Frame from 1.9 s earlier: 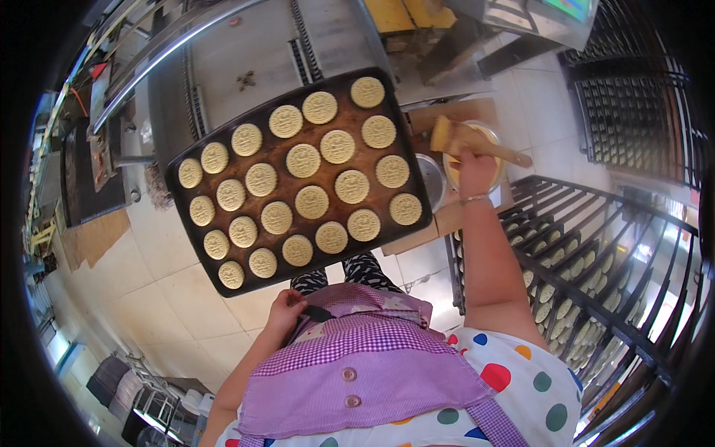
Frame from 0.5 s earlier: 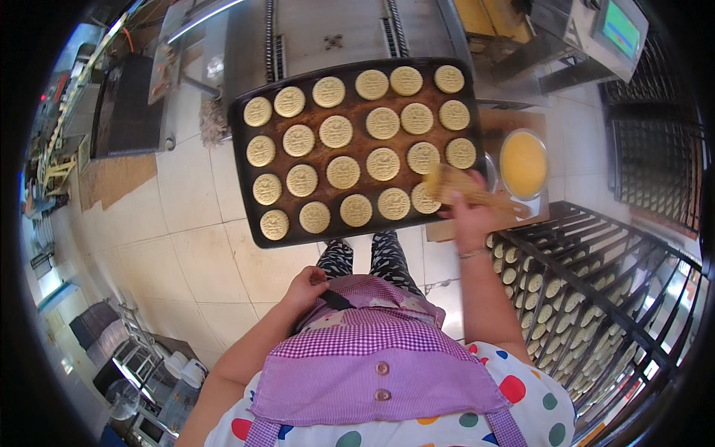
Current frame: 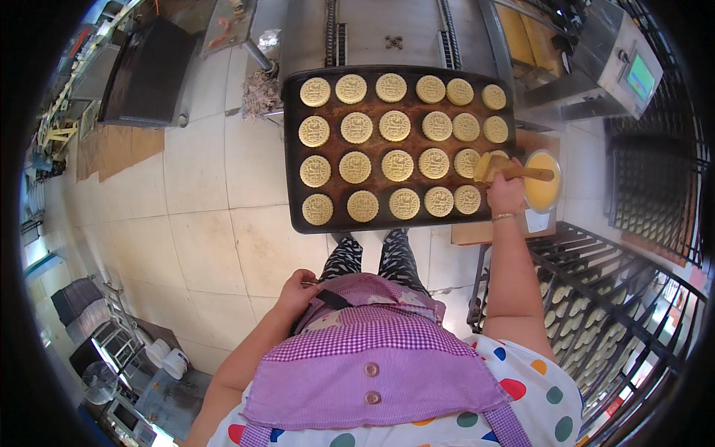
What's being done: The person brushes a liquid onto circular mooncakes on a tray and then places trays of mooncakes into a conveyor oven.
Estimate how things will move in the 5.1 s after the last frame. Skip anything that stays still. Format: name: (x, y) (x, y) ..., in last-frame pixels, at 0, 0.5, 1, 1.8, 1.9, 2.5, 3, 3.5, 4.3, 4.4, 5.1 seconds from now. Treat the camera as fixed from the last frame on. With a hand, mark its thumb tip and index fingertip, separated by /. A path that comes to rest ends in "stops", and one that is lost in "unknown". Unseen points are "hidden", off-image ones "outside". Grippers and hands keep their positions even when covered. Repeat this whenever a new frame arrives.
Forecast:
wooden pastry brush: (508, 171) (436, 155) (361, 214) (515, 207) (534, 209) (299, 177) (298, 72) (375, 79) (495, 194) (507, 189) (528, 216)
left hand: (320, 287)/(313, 277) (307, 285)/(302, 275) (309, 280)/(304, 269) (320, 282)/(314, 270) (319, 285)/(313, 274) (305, 293)/(297, 286) (300, 292)/(293, 285) (313, 282)/(306, 274) (360, 275)/(353, 265) (365, 274)/(358, 264) (378, 271)/(372, 260)
right hand: (502, 167)/(507, 160) (425, 157)/(430, 156) (352, 223)/(357, 202) (498, 208)/(504, 200) (525, 209)/(529, 206) (308, 193)/(309, 187) (310, 82)/(312, 74) (371, 97)/(383, 99) (486, 200)/(480, 189) (498, 193)/(489, 184) (510, 219)/(511, 206)

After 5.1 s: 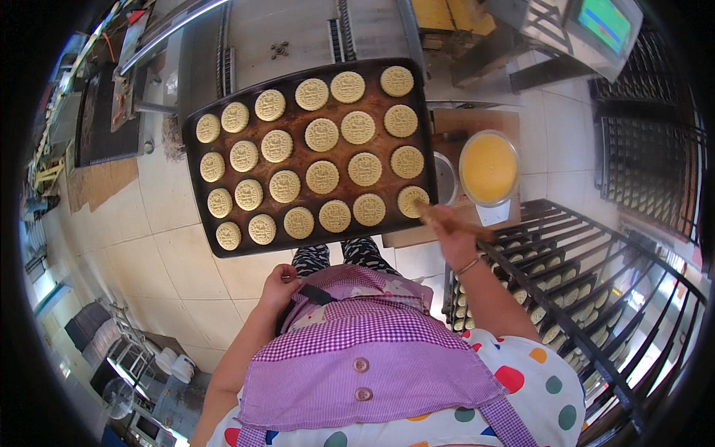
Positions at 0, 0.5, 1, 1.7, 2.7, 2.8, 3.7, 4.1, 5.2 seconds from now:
wooden pastry brush: (450, 221) (455, 196) (452, 198) stops
black baking tray of mooncakes: (309, 156) (309, 156) (308, 154) (353, 264) (422, 249) (432, 245) hidden hidden hidden
tall wheeled metal tray rack: (570, 302) (570, 302) (570, 302) (570, 302) (570, 302) (570, 302) (570, 302) (561, 390) (584, 379)
left hand: (300, 283)/(294, 272) (235, 264)/(233, 261) (196, 212)/(210, 208) (245, 296)/(248, 277) (418, 216)/(419, 205) (426, 213)/(429, 207) (370, 240)/(377, 223) (606, 334)/(607, 319) (637, 321)/(628, 312)
right hand: (431, 224)/(434, 208) (475, 200)/(462, 194) (465, 186)/(435, 183) (442, 314)/(426, 306) (419, 310)/(409, 300) (424, 308)/(418, 297) (401, 322)/(400, 318) (500, 433)/(508, 426) (512, 425)/(521, 418)

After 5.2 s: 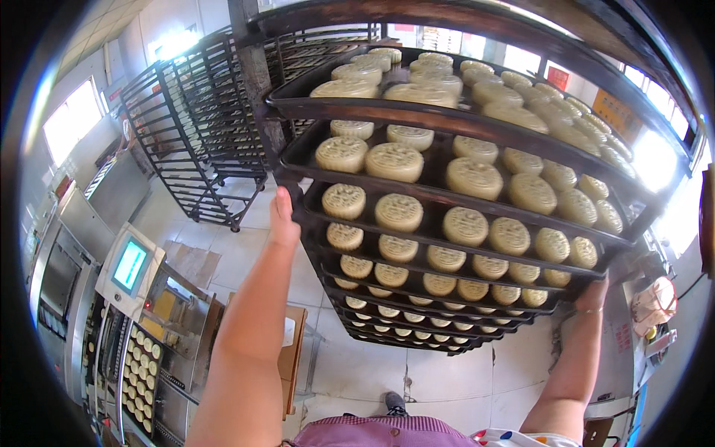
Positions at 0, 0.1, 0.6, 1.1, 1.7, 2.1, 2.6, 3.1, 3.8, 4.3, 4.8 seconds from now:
tall wheeled metal tray rack: (447, 190) (457, 186) (481, 177) (454, 200) (427, 206) (407, 230) (403, 222) (391, 228) (399, 226) (389, 211) (371, 211)
left hand: (276, 190)/(299, 194) (285, 168)/(304, 179) (454, 280)/(478, 257) (385, 286)/(391, 245) (327, 319)/(300, 294) (297, 290)/(277, 277) (286, 293)/(271, 276) (268, 277)/(268, 257) (270, 270)/(264, 257) (268, 275)/(263, 261) (293, 348)/(273, 337)
right hand: (601, 257)/(588, 247) (600, 274)/(584, 263) (454, 294)/(453, 272) (584, 302)/(593, 286) (615, 237)/(605, 231) (582, 220)/(571, 222) (587, 229)/(582, 239) (583, 233)/(578, 245) (577, 234)/(572, 247) (560, 251)/(554, 255) (448, 379)/(450, 377)

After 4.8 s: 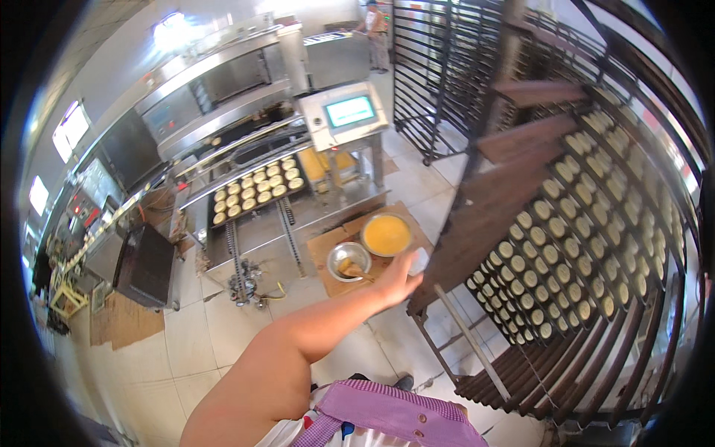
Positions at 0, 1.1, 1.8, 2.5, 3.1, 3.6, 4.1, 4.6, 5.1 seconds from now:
empty black baking tray: (132, 257) (132, 257) (132, 257) (132, 262) (108, 246) (97, 210) (156, 147) (206, 111) (236, 101)
left hand: (413, 282)/(409, 262) (192, 366)/(196, 371) (146, 342)/(148, 346) (138, 309)/(139, 316) (114, 284)/(113, 286) (85, 236)/(88, 235) (137, 173)/(144, 163) (189, 134)/(196, 125) (163, 108)/(167, 107)
right hand: (444, 409)/(445, 410) (218, 310)/(223, 311) (160, 268)/(163, 269) (158, 245)/(162, 246) (157, 243)/(161, 244) (137, 213)/(139, 222) (164, 155)/(174, 145) (217, 120)/(230, 112) (238, 109)/(247, 107)

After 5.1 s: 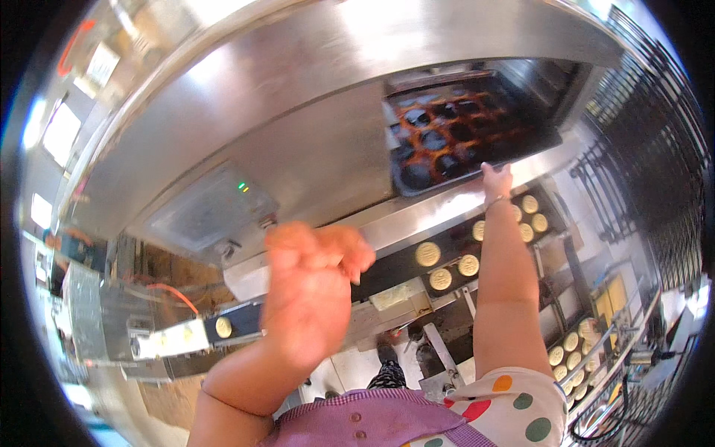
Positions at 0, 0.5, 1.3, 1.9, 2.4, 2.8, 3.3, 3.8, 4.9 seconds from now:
empty black baking tray: (464, 129) (461, 106) hidden hidden hidden (447, 126) (447, 126) hidden hidden
empty black baking tray: (228, 420) (228, 420) (247, 431) (248, 431) outside outside (518, 319) (468, 125) hidden
empty black baking tray: hidden hidden hidden hidden hidden outside hidden hidden (247, 430)
right hand: (478, 161)/(498, 159) (433, 157)/(441, 148) outside/(321, 437) outside/(364, 443) outside outside (547, 368)/(587, 341) (465, 175)/(498, 170) (334, 433)/(334, 425)

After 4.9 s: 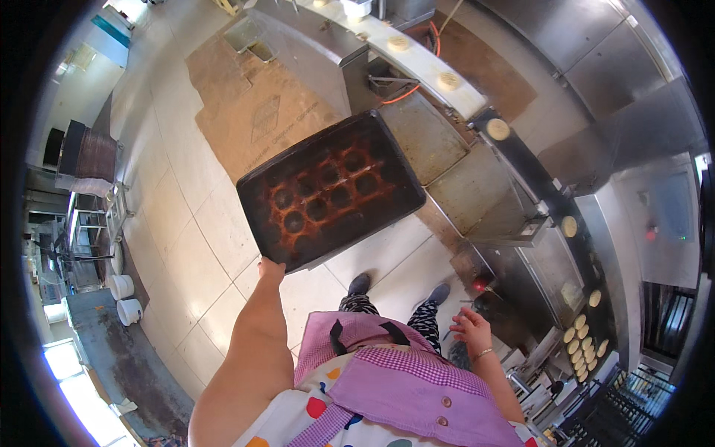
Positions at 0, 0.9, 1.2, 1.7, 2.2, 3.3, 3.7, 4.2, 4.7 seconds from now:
empty black baking tray: (330, 190) (298, 183) (368, 247) (618, 377) (658, 359) hidden hidden hidden hidden
empty black baking tray: hidden hidden hidden (391, 199) (391, 199) (391, 199) (317, 194) (299, 202) (485, 415)
left hand: (284, 266)/(265, 260) (250, 263)/(229, 208) (235, 339)/(245, 231) (571, 373)/(604, 314) (640, 341)/(655, 316) (328, 252)/(314, 236) (277, 272)/(265, 270) (261, 271)/(257, 270) (231, 336)/(233, 231)
right hand: (464, 317)/(463, 310) (406, 296)/(403, 289) (455, 277)/(446, 265) (570, 423)/(577, 426) (628, 393)/(627, 404) (527, 302)/(521, 298) (462, 332)/(458, 329) (448, 349)/(447, 344) (457, 285)/(434, 273)

